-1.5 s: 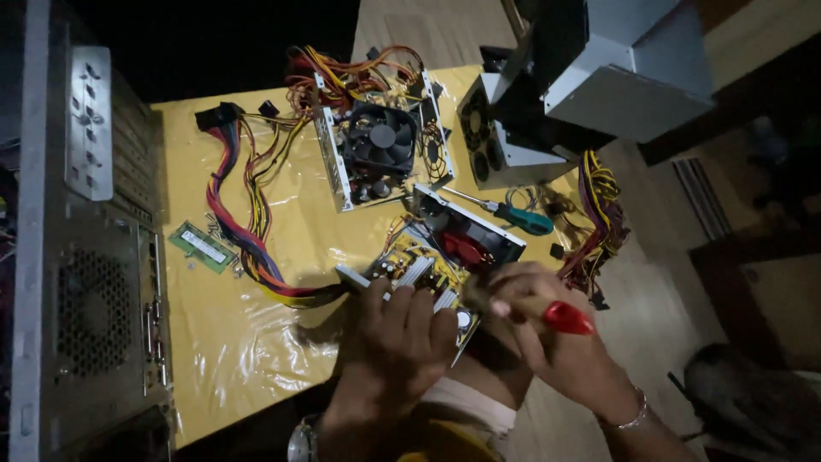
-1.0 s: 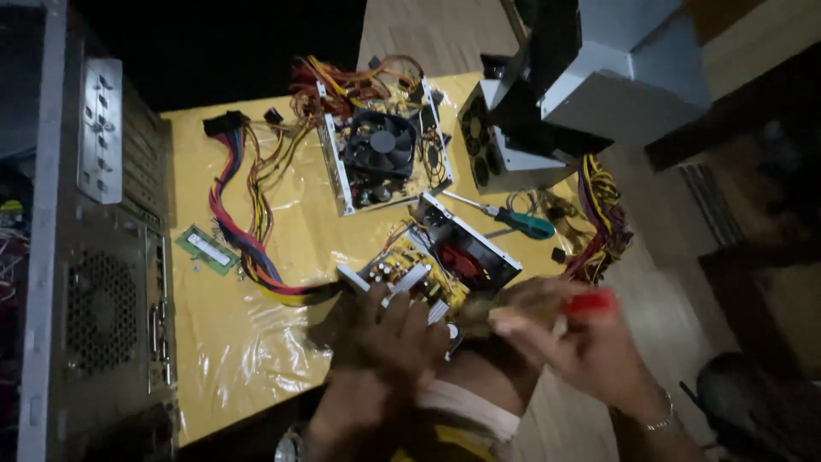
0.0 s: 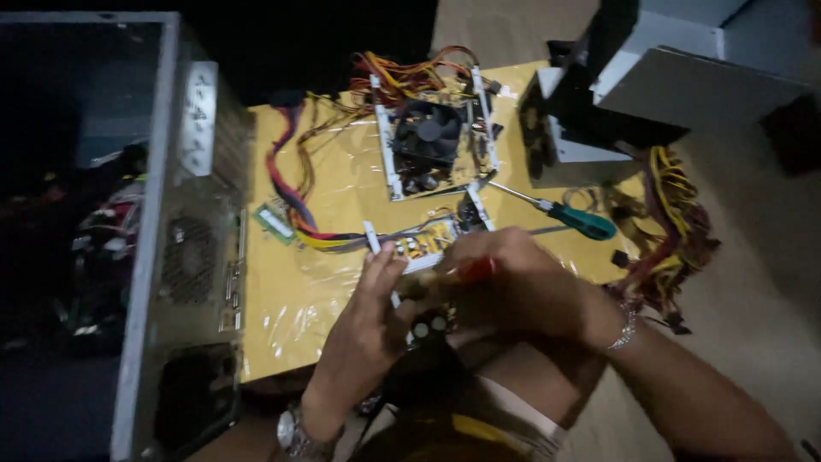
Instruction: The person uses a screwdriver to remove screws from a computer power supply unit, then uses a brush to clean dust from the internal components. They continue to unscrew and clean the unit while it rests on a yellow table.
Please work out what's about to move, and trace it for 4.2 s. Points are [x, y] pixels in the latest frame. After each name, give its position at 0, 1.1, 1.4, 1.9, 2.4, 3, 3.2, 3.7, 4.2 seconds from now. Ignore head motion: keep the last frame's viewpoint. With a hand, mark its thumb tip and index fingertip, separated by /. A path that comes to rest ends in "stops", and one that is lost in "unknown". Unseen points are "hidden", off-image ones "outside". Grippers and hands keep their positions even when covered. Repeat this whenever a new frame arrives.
open power supply unit with red fan: [430, 276] [436, 281] [434, 283] [425, 290] [429, 286] [418, 290] [416, 287] [375, 292] [382, 279]
wooden paintbrush with red tip: [452, 276] [438, 267] [464, 273] [535, 266] [484, 251] stops
left hand: [412, 310]/[405, 262] [410, 305]/[412, 263] [404, 305]/[410, 259] [329, 325]/[379, 275] [426, 357]/[376, 300] [411, 345]/[372, 301] [407, 341]/[367, 300] [356, 319]/[304, 283] [347, 282]/[340, 230]
right hand: [452, 315]/[454, 289] [428, 281]/[464, 275] [458, 294]/[461, 280] [527, 285]/[529, 245] [522, 294]/[514, 255] [475, 325]/[480, 286] [475, 322]/[476, 292] [417, 383]/[424, 352] [509, 323]/[484, 283]

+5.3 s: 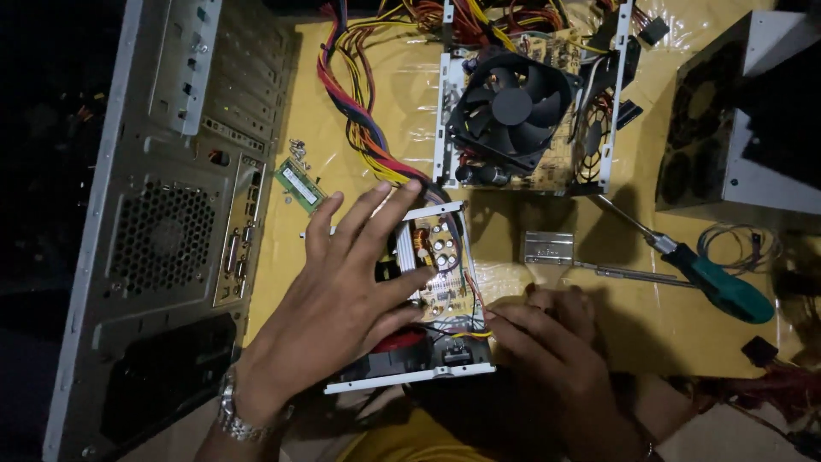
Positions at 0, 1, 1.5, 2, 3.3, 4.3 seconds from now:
open power supply unit with red fan: [408, 295] [393, 302] stops
green-handled screwdriver: [685, 258] [685, 258] [662, 254] [667, 250] [685, 272] outside
left hand: [425, 311]/[427, 277] [320, 326]/[320, 299] [252, 285]/[230, 260] [284, 272]/[267, 229] [291, 252]/[290, 216] [265, 301]/[259, 304]
right hand: [501, 350]/[489, 319] [511, 343]/[512, 344] [606, 297]/[635, 277] [604, 280]/[619, 266] [653, 356]/[672, 316] outside

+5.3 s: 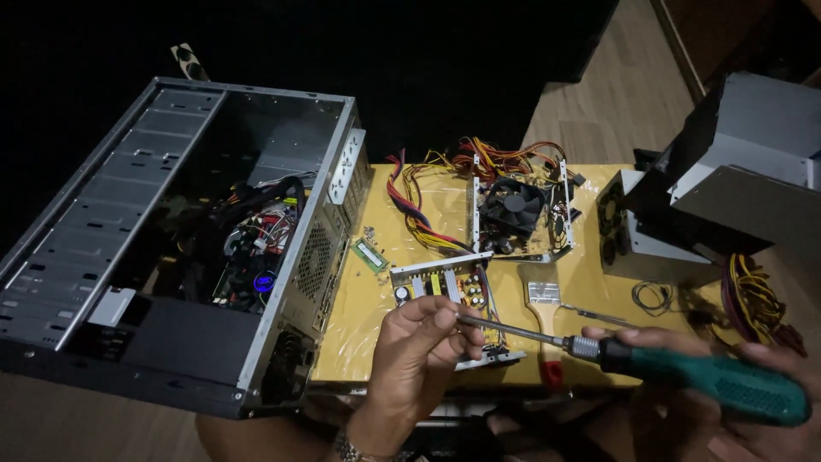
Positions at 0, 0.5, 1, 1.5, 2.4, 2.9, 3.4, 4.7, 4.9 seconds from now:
open power supply unit with red fan: [449, 311] [449, 311] [449, 311] [452, 316] [446, 277] [410, 275] stops
green-handled screwdriver: [622, 355] [622, 344] [653, 375] [671, 392] [570, 317] [526, 285] [523, 289] [505, 277] [507, 280]
left hand: [456, 314]/[457, 314] [467, 327]/[468, 314] [470, 321]/[478, 307] [480, 317]/[482, 323] [454, 325]/[444, 281] [420, 331]/[397, 274] [415, 332]/[404, 273] [415, 320]/[406, 270] [427, 325]/[407, 270]
right hand: [702, 363]/[633, 339] [702, 358]/[720, 333] unknown

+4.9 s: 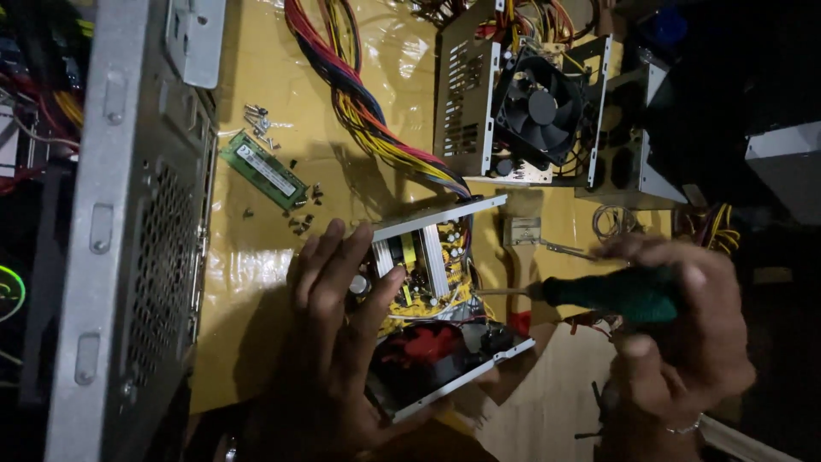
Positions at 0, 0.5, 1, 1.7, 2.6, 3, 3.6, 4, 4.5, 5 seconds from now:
open power supply unit with red fan: [427, 302] [420, 291] [420, 291] [424, 296] [424, 298] [444, 291] [458, 292] [453, 290] [448, 285] [448, 285]
green-handled screwdriver: [577, 290] [573, 310] [570, 296] [571, 327] [573, 300] [590, 306] [631, 306] [659, 306] [659, 329] [634, 337]
left hand: [460, 389]/[402, 271] [452, 394]/[394, 265] [447, 388]/[392, 262] [412, 319]/[400, 266] [453, 417]/[431, 303] [478, 343]/[475, 297] [489, 299]/[509, 283] [478, 294]/[501, 259] [637, 362]/[617, 280] [571, 328]/[600, 302]
right hand: [628, 329]/[684, 285] [619, 358]/[667, 302] [622, 327]/[680, 279] [624, 374]/[656, 310] [625, 340]/[666, 283] [637, 351]/[682, 293] [620, 320]/[653, 252] [627, 364]/[692, 321] [677, 382]/[736, 312] [730, 404]/[700, 372]

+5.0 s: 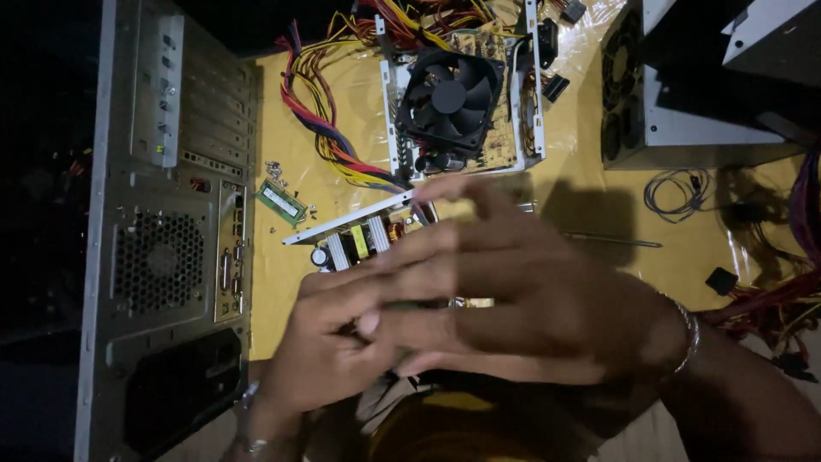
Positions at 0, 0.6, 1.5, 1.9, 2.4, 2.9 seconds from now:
green-handled screwdriver: [404, 308] [401, 298] [420, 299] [452, 299] [430, 298] [453, 302]
left hand: [405, 306]/[428, 280] [417, 316]/[417, 306] [424, 302]/[448, 274] [448, 316]/[458, 284] [440, 314]/[445, 278] [360, 324]/[358, 283]
right hand: [412, 369]/[416, 339] [410, 324]/[405, 270] [497, 296]/[485, 273] [452, 316]/[449, 274] [412, 333]/[412, 279] [461, 353]/[442, 277]

